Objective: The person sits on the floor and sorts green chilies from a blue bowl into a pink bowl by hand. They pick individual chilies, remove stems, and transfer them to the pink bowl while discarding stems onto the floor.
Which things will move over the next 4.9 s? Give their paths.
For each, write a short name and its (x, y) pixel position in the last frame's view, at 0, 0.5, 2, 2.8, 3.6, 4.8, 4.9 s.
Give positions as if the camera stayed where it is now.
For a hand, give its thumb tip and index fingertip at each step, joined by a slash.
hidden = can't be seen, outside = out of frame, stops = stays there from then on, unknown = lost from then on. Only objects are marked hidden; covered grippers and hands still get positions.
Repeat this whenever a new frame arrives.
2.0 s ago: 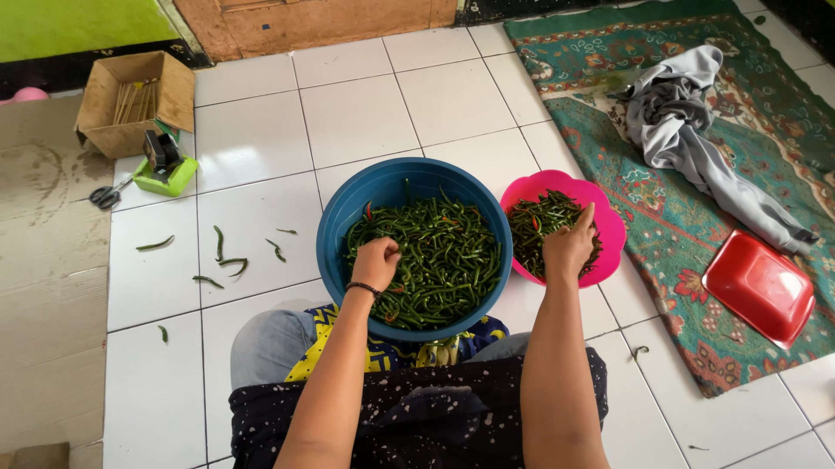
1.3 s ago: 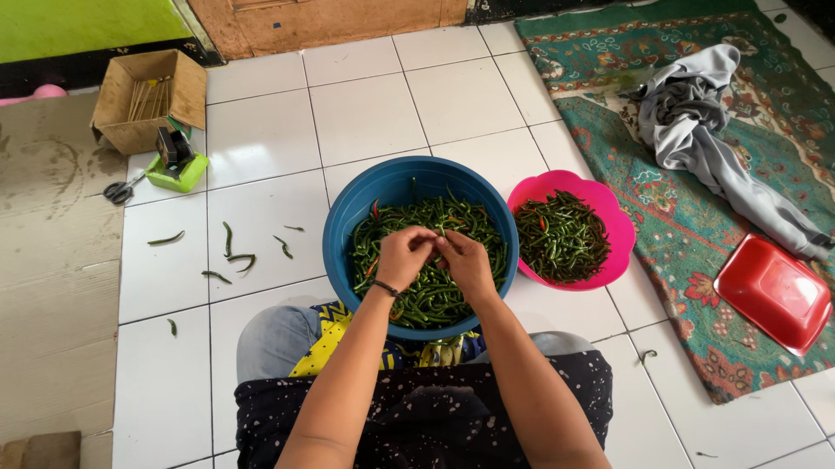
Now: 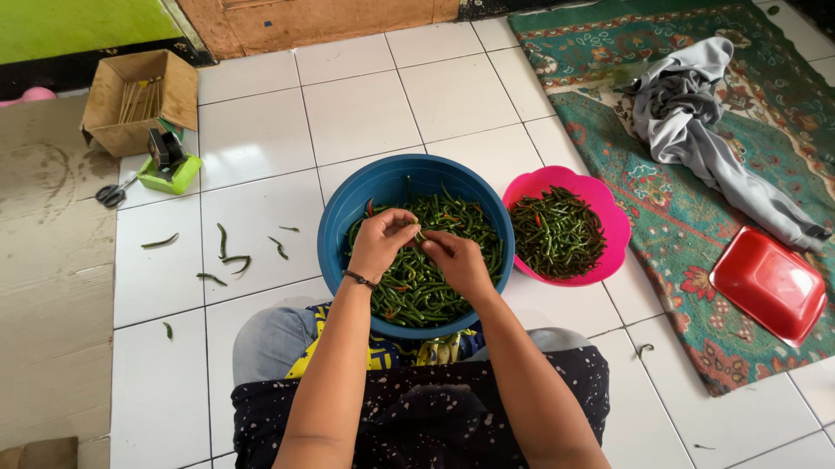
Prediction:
short green chili: hidden hidden hidden hidden hidden (302, 266) (226, 302)
left hand: (415, 227)/(416, 223) (416, 230)/(415, 221) (419, 231)/(415, 213) (432, 287)/(431, 277) (417, 239)/(417, 236) (421, 254)/(422, 249) (420, 257)/(422, 255)
right hand: (426, 243)/(424, 235) (452, 241)/(441, 236) (439, 253)/(425, 243) (562, 221)/(584, 200) (445, 240)/(439, 224) (393, 241)/(390, 211) (425, 233)/(420, 211)

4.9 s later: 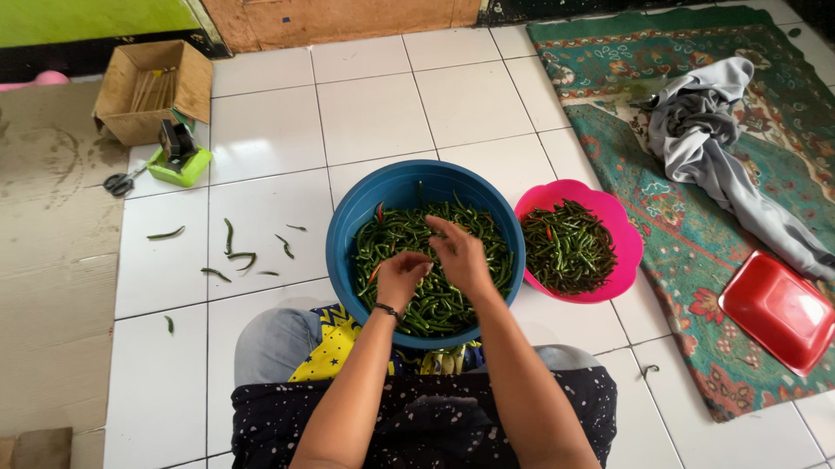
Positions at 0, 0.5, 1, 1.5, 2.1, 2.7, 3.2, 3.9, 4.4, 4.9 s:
handful of green chilies: hidden hidden hidden (458, 251) (447, 258) (446, 254) (441, 269) (453, 255) (442, 251) (435, 250)
left hand: (426, 265)/(428, 263) (398, 255)/(395, 252) (424, 262)/(423, 259) (445, 259)/(455, 258) (440, 255)/(444, 248) (445, 258)/(444, 252) (435, 264)/(443, 259) (447, 255)/(447, 247) (436, 252)/(436, 240) (404, 250)/(402, 248)
right hand: (434, 242)/(431, 219) (540, 223)/(551, 210) (446, 296)/(455, 291) (464, 251)/(460, 244) (454, 269)/(456, 262) (454, 262)/(454, 256) (449, 279)/(448, 273) (463, 247)/(459, 247) (454, 254)/(451, 248) (453, 268)/(450, 261)

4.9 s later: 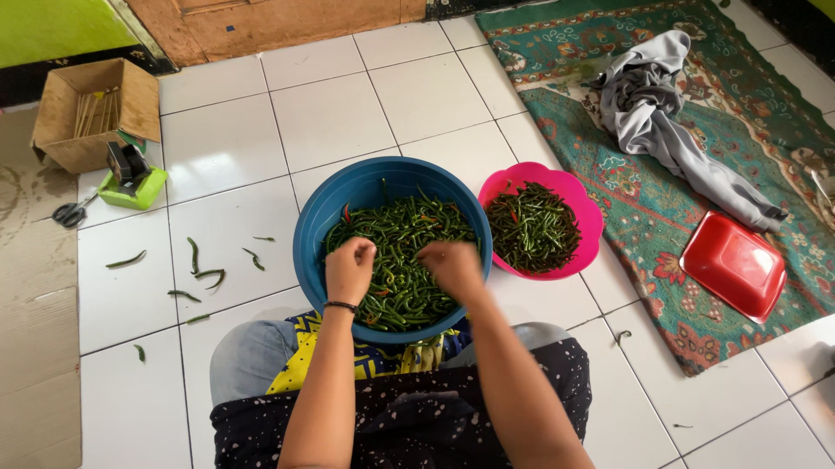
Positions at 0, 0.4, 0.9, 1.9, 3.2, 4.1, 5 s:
left hand: (374, 247)/(372, 246) (355, 242)/(352, 242) (393, 240)/(399, 240) (415, 256)/(412, 252) (392, 242)/(397, 252) (389, 233)/(398, 228) (354, 235)/(359, 231)
right hand: (425, 261)/(421, 254) (373, 295)/(380, 290) (401, 267)/(398, 266) (411, 239)/(409, 242) (427, 236)/(421, 231) (399, 246)/(397, 237) (403, 306)/(409, 296)

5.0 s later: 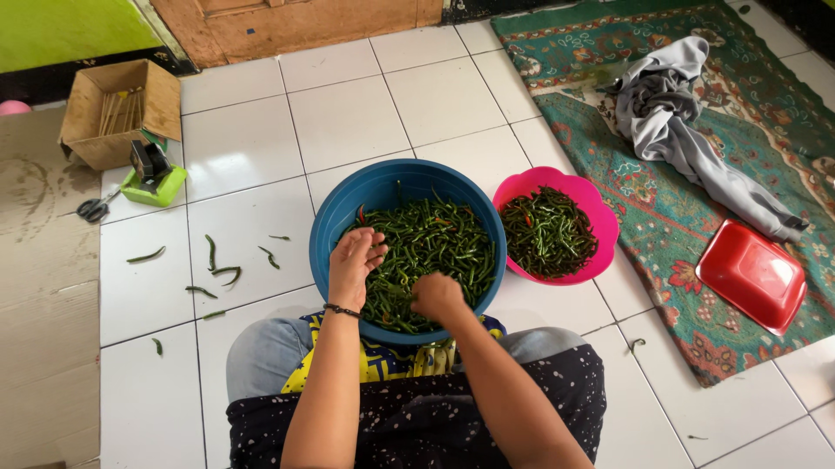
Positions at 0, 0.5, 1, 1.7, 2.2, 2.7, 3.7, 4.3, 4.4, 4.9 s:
thin dark green chili: hidden hidden hidden hidden hidden hidden (414, 237) (380, 228) (360, 219) (255, 279)
left hand: (367, 235)/(373, 232) (394, 241)/(391, 231) (410, 240)/(413, 235) (413, 237)/(413, 234) (420, 248)/(416, 251) (403, 237)/(408, 234) (416, 244)/(416, 240) (382, 232)/(385, 230) (360, 226)/(363, 223) (344, 233)/(352, 231)
right hand: (413, 308)/(419, 298) (430, 244)/(422, 247) (421, 256)/(425, 259) (419, 259)/(417, 265) (446, 229)/(438, 230) (442, 232)/(435, 233) (421, 251)/(416, 256) (417, 254)/(414, 251) stops

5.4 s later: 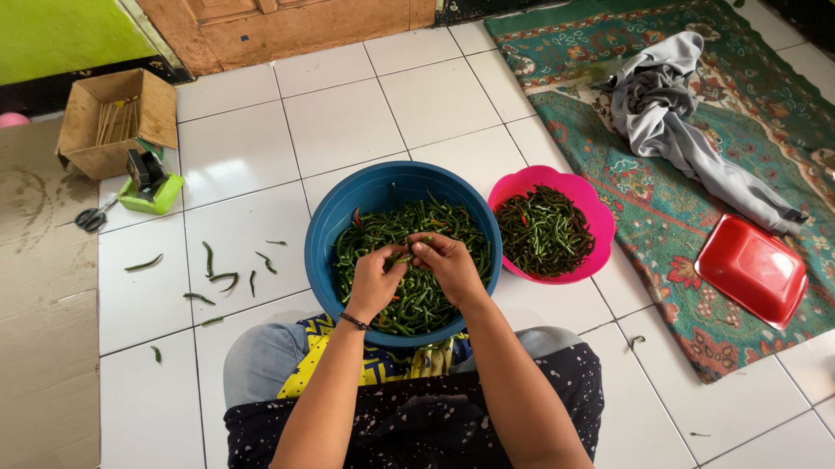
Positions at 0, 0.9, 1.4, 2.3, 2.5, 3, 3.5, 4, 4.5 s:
small green chili piece: hidden (381, 257) (377, 263) (278, 260) (226, 323) hidden hidden hidden hidden
handful of green chilies: (411, 251) (411, 252) (409, 257) (422, 255) (437, 247) hidden hidden hidden hidden
left hand: (406, 262)/(407, 252) (402, 255)/(407, 249) (400, 257)/(409, 248) (296, 248)/(293, 235) (388, 241)/(390, 233) (502, 232)/(475, 203) (321, 252)/(313, 266) (300, 246)/(302, 266) (291, 258)/(301, 274)
right hand: (417, 246)/(410, 239) (410, 262)/(404, 264) (408, 262)/(405, 271) (407, 263)/(409, 257) (427, 249)/(430, 242) (537, 228)/(541, 232) (503, 233)/(503, 252) (514, 236)/(501, 248) (509, 241)/(498, 263)

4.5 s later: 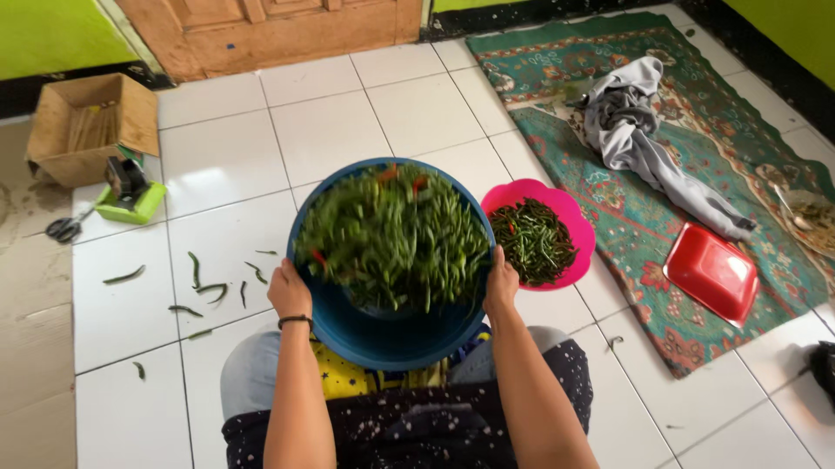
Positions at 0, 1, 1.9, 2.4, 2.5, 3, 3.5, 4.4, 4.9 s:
left hand: (284, 261)/(293, 277) (356, 258)/(351, 258) (405, 246)/(412, 246) (423, 259)/(431, 251) (425, 262)/(432, 255) (425, 249)/(420, 237) (407, 267)/(402, 270) (413, 253)/(412, 250) (390, 275)/(380, 271)
right hand: (501, 246)/(490, 267) (387, 270)/(391, 262) (420, 272)/(411, 261) (432, 254)/(424, 255) (435, 249)/(427, 249) (433, 254)/(432, 246) (440, 259)/(441, 253) (430, 246)/(421, 245) (500, 222)/(510, 208)

